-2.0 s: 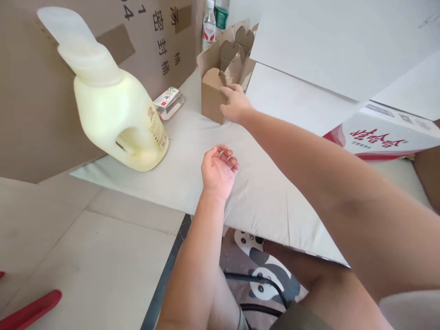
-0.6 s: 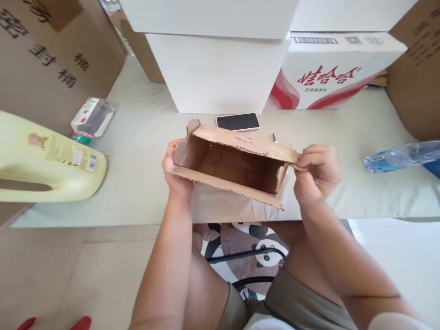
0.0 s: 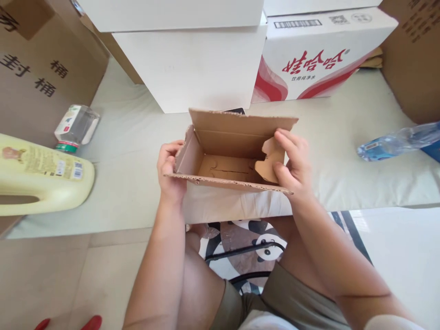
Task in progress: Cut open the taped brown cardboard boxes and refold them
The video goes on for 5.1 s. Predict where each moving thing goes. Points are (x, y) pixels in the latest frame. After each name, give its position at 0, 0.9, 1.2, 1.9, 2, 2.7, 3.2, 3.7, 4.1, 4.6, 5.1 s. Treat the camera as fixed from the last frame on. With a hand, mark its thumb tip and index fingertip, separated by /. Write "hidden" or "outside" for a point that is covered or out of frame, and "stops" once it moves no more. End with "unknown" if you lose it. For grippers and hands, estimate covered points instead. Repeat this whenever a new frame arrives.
small brown cardboard box: (232, 154) (232, 152) (233, 154) (227, 155) (213, 141) (237, 153) (215, 176) stops
white utility knife: (265, 142) (265, 142) (265, 142) (265, 142) (265, 142) (265, 142) (265, 142) (268, 150) (266, 154) (298, 171) (285, 181)
left hand: (167, 150)/(180, 153) (144, 177)/(196, 150) (191, 157)/(197, 149) (177, 154)/(184, 145) (160, 152)/(166, 143) (223, 185)/(217, 200) (177, 160)/(175, 141) (177, 156)/(176, 143) stops
right hand: (275, 163)/(271, 135) (287, 194)/(259, 166) (266, 172)/(280, 138) (282, 167)/(282, 135) (270, 158)/(263, 139) (274, 167)/(261, 150) (249, 185)/(235, 165) (269, 153)/(270, 146) (269, 162)/(264, 147) (299, 178)/(290, 168) (283, 178)/(270, 182)

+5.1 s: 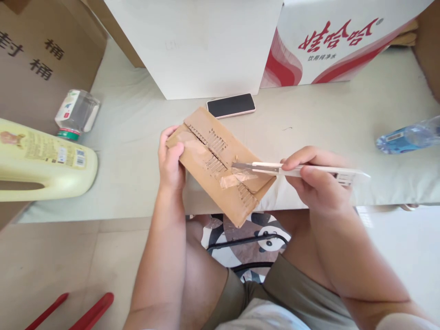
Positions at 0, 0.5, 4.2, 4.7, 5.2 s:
small brown cardboard box: (221, 166) (220, 166) (221, 143) (221, 154) (214, 143)
white utility knife: (302, 171) (314, 177) (285, 133) stops
left hand: (179, 140)/(179, 131) (179, 141)/(179, 131) (174, 141)/(189, 150) (178, 143)/(180, 143) (149, 134)/(166, 133)
right hand: (297, 168)/(281, 172) (308, 173)/(290, 177) (274, 147)/(269, 160) (290, 155)/(276, 160) (287, 143)/(276, 149)

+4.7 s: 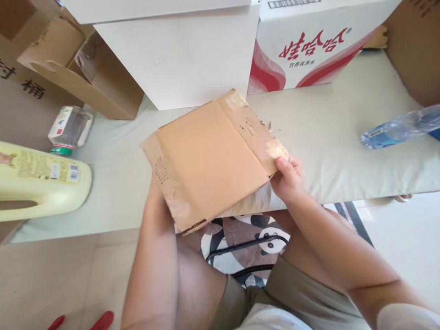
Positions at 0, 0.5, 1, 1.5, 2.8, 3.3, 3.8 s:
small brown cardboard box: (213, 160) (205, 150) (220, 177) (226, 180) (216, 137) outside outside
left hand: (171, 152)/(173, 152) (142, 146)/(159, 144) (190, 160)/(188, 161) (176, 146)/(192, 155) (160, 142)/(171, 138) (148, 142)/(175, 142) (153, 142)/(178, 141)
right hand: (276, 157)/(265, 163) (274, 146)/(265, 152) (272, 148)/(262, 155) (265, 152)/(260, 144) (267, 151)/(264, 156) outside outside

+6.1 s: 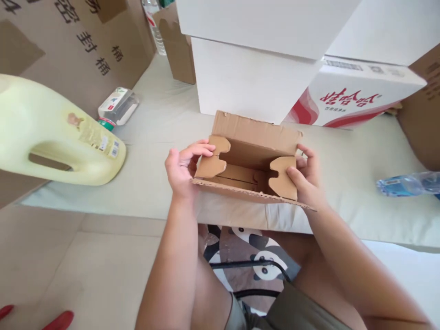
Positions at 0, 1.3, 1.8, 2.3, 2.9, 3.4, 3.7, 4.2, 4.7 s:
small brown cardboard box: (249, 167) (266, 172) (265, 171) (245, 163) (266, 142) (267, 164) (269, 170) (263, 171) (266, 175)
white utility knife: (300, 167) (300, 167) (300, 167) (300, 167) (300, 167) (300, 167) (300, 167) (302, 163) (290, 163)
left hand: (164, 140)/(206, 158) (225, 161)/(219, 154) (227, 161)/(224, 152) (201, 155)/(201, 147) (220, 149)/(235, 167) (232, 162)/(229, 168) (233, 152)/(217, 134) (238, 152)/(223, 139) (241, 155)/(226, 142)
right hand: (286, 166)/(296, 145) (306, 177)/(294, 171) (312, 173)/(295, 172) (305, 174)/(298, 154) (298, 187)/(289, 157) (298, 185)/(283, 174) (293, 190)/(276, 179) (292, 172)/(288, 163) (299, 172)/(288, 163)

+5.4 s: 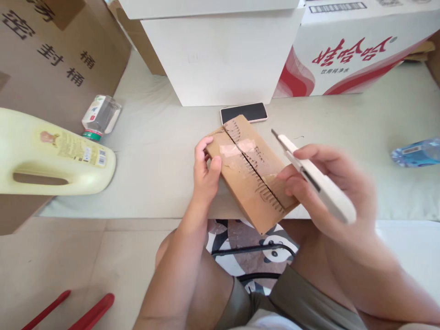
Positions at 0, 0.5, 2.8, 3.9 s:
small brown cardboard box: (252, 172) (249, 172) (232, 164) (235, 144)
white utility knife: (315, 176) (285, 185) (297, 149) (297, 149)
right hand: (287, 180)/(292, 159) (267, 186)/(264, 183) (270, 173)/(253, 168) (294, 157)/(260, 149)

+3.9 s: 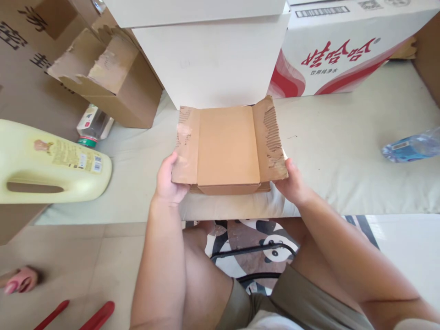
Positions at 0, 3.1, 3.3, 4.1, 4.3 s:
small brown cardboard box: (113, 81) (113, 81) (113, 81) (99, 89) (101, 83)
left hand: (175, 149)/(188, 150) (154, 145)/(169, 151) (146, 144)/(162, 151) (105, 167)/(110, 170) (102, 169)/(110, 171)

